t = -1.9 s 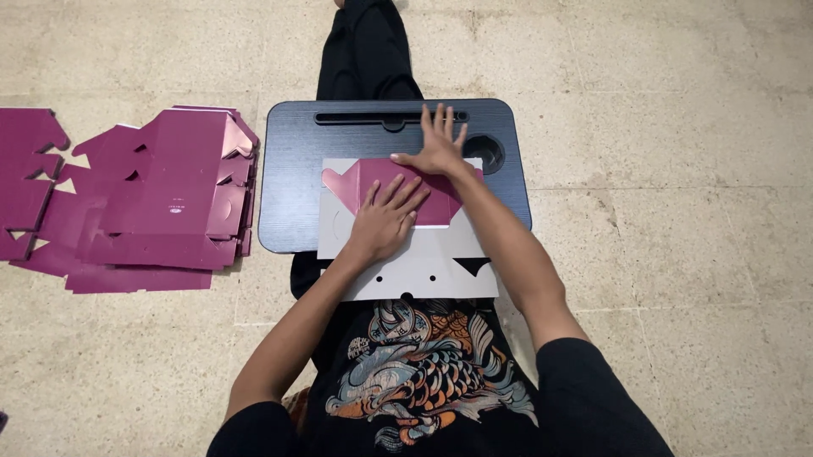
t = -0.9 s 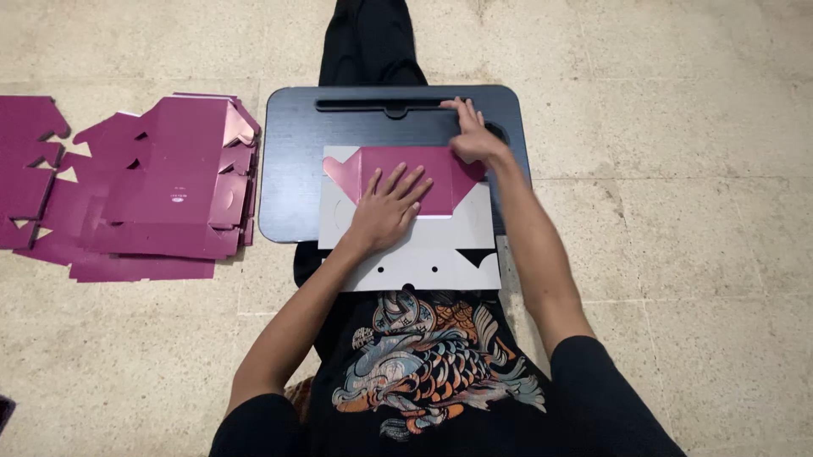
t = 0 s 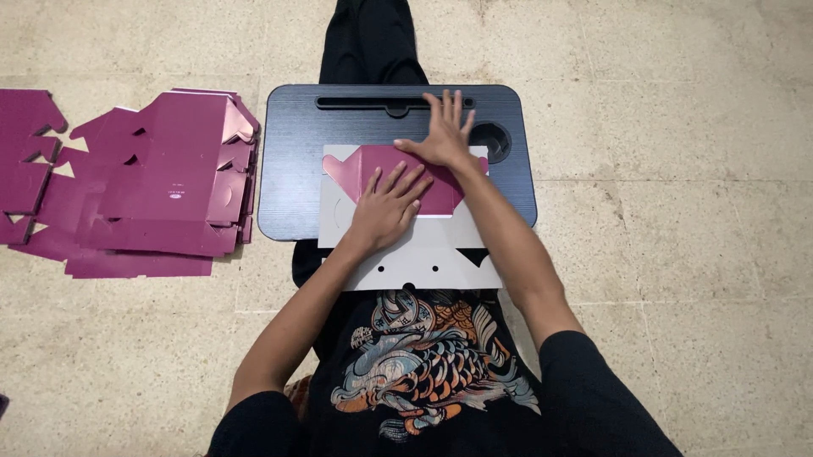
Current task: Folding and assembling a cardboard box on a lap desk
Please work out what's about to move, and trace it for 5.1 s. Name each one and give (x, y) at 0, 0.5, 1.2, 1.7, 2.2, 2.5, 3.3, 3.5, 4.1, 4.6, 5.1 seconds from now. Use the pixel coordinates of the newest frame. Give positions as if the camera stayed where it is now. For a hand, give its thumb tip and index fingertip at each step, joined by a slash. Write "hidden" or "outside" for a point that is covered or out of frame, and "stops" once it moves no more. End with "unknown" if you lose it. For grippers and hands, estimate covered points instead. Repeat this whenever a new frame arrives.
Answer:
magenta and white cardboard box blank: (408, 217) (409, 216) (409, 214) (408, 215) (409, 216) (408, 215) (409, 214) (408, 215) (406, 214) (406, 188) (409, 184)
left hand: (418, 204)/(432, 182) (418, 205)/(433, 180) (417, 203)/(432, 179) (418, 204)/(432, 180) (422, 204)/(428, 187) (418, 201)/(430, 180) (424, 206)/(432, 179) (433, 216)/(432, 179) (430, 177)/(433, 160) (445, 177)/(446, 154) (447, 196)/(453, 170)
right hand: (396, 146)/(425, 95) (412, 140)/(434, 86) (412, 150)/(439, 93) (436, 145)/(456, 98) (374, 145)/(406, 101) (387, 146)/(418, 94) (446, 143)/(475, 97) (455, 155)/(474, 112) (455, 202)/(487, 141) (458, 201)/(490, 139) (457, 183)/(478, 131)

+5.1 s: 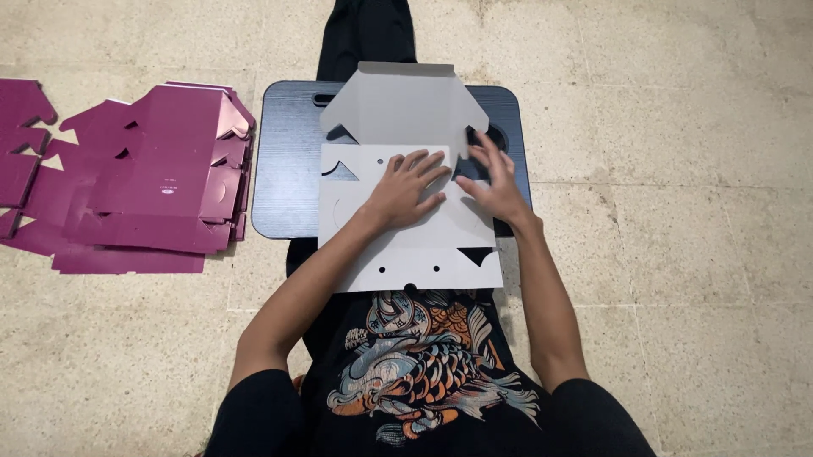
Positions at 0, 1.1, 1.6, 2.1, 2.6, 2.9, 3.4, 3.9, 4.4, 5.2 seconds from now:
left hand: (444, 196)/(450, 171) (424, 172)/(426, 155) (422, 169)/(428, 154) (423, 171)/(425, 162) (432, 159)/(423, 150) (426, 155)/(438, 135) stops
right hand: (454, 184)/(476, 132) (443, 180)/(433, 167) (443, 143)/(452, 118) (443, 144)/(463, 108) (443, 145)/(462, 108) (441, 157)/(461, 108) (442, 143)/(470, 106) (441, 156)/(462, 115) (440, 168)/(466, 116) (439, 179)/(468, 113)

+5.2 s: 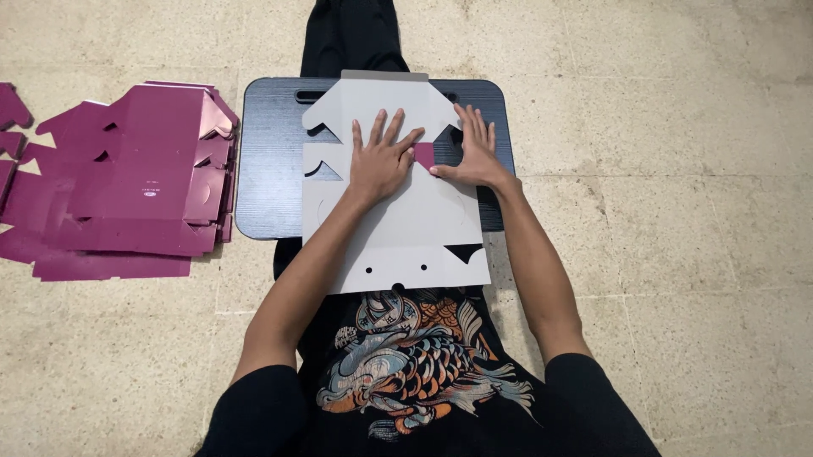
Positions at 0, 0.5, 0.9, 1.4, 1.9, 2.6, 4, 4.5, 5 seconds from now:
right hand: (428, 173)/(454, 106) (434, 144)/(466, 103) (435, 139)/(468, 104) (431, 154)/(463, 104) (426, 151)/(461, 104) (425, 170)/(461, 102) (430, 142)/(468, 102) (427, 163)/(465, 105) (428, 155)/(467, 103)

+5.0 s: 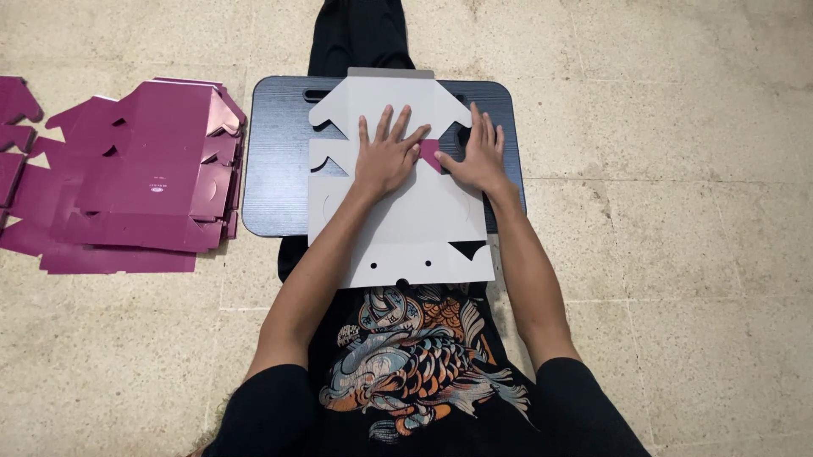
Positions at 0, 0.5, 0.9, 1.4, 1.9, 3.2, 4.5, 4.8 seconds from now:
left hand: (418, 146)/(430, 127) (424, 145)/(427, 123) (422, 137)/(415, 107) (394, 118)/(406, 111) (318, 161)/(301, 151) (361, 158)/(366, 148) (365, 165)/(358, 99) (363, 157)/(351, 101)
right hand: (433, 155)/(473, 103) (424, 179)/(459, 108) (437, 166)/(466, 107) (401, 168)/(412, 125) (402, 166)/(413, 133) (403, 177)/(383, 161) stops

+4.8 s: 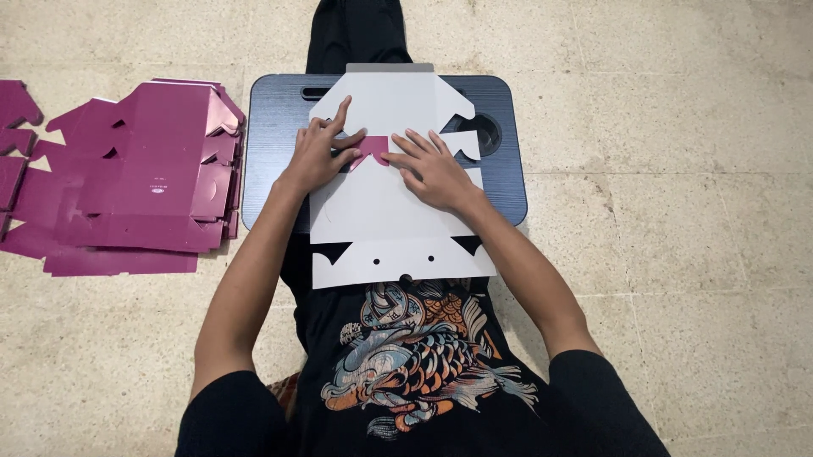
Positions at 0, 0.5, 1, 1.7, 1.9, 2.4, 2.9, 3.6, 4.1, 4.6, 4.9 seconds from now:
magenta and white cardboard box blank: (396, 175) (397, 176) (397, 175) (395, 174) (396, 169) (389, 155) (390, 154) stops
left hand: (361, 154)/(348, 98) (359, 149)/(354, 99) (368, 160)/(369, 100) (359, 164)/(359, 105) (353, 154)/(310, 83) (430, 217)/(429, 195) (441, 219)/(446, 192) (411, 191)/(408, 156) (423, 205)/(422, 173) (416, 184)/(414, 148) (415, 180)/(412, 145)
right hand: (401, 173)/(382, 157) (401, 172)/(382, 158) (401, 171)/(384, 156) (400, 170)/(390, 139) (401, 166)/(391, 139) (413, 148)/(410, 136) (463, 186)/(482, 174) (422, 201)/(420, 189) (429, 153)/(444, 125) (430, 146)/(455, 109) (430, 157)/(454, 110)

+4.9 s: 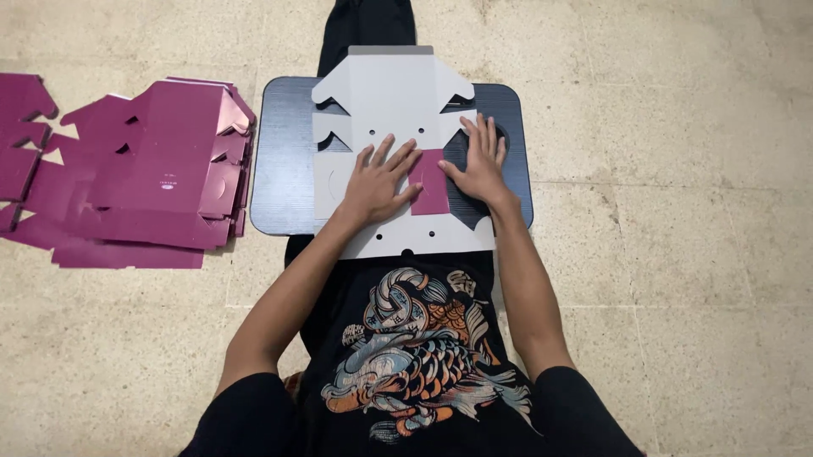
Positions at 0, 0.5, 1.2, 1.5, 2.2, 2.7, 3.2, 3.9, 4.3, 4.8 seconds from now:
right hand: (438, 162)/(463, 116) (438, 137)/(468, 100) (439, 175)/(462, 125) (438, 186)/(445, 139) (439, 167)/(439, 147) (438, 198)/(442, 183) (443, 170)/(452, 161) (439, 201)/(467, 142) (441, 156)/(470, 108) (433, 209)/(456, 134)

